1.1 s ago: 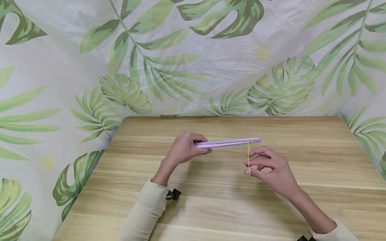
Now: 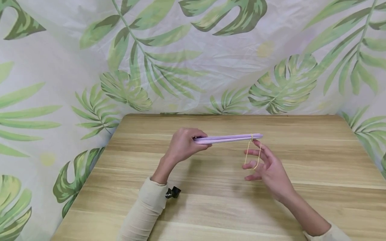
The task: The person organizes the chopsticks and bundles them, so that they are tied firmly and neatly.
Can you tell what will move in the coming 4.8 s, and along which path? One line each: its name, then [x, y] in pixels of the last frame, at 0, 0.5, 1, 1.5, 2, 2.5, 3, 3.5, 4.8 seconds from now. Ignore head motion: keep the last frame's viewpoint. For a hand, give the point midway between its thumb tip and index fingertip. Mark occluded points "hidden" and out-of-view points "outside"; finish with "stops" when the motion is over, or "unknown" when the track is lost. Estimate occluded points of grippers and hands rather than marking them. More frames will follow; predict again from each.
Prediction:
bundle of lilac chopsticks: [227, 139] [229, 143] [235, 150] [235, 153] [231, 147] [231, 148] [230, 148] [230, 151] [232, 146]
yellow rubber band: [253, 152] [260, 151] [259, 153] [255, 159] [250, 149] [248, 151] [246, 152] [246, 153] [244, 146]
left hand: [202, 143] [201, 145] [206, 151] [205, 151] [203, 148] [203, 149] [202, 149] [205, 151] [204, 148]
right hand: [243, 153] [248, 145] [244, 150] [242, 153] [250, 150] [248, 150] [245, 151] [233, 153] [239, 147]

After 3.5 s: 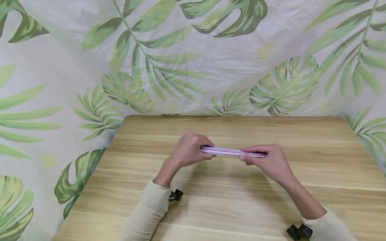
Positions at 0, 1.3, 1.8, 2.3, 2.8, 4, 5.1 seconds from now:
left hand: [206, 152] [205, 149] [207, 150] [206, 150] [208, 150] [211, 153] [216, 156]
right hand: [234, 154] [240, 148] [237, 149] [238, 149] [237, 150] [237, 155] [231, 158]

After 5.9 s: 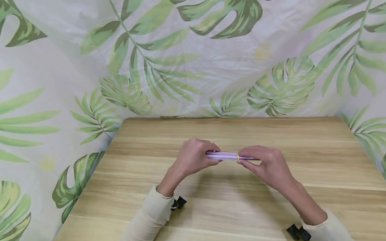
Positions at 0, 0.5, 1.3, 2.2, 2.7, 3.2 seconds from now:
left hand: [212, 156] [215, 156] [215, 157] [206, 155] [202, 155] [203, 160]
right hand: [231, 158] [229, 157] [234, 158] [250, 158] [249, 157] [248, 161]

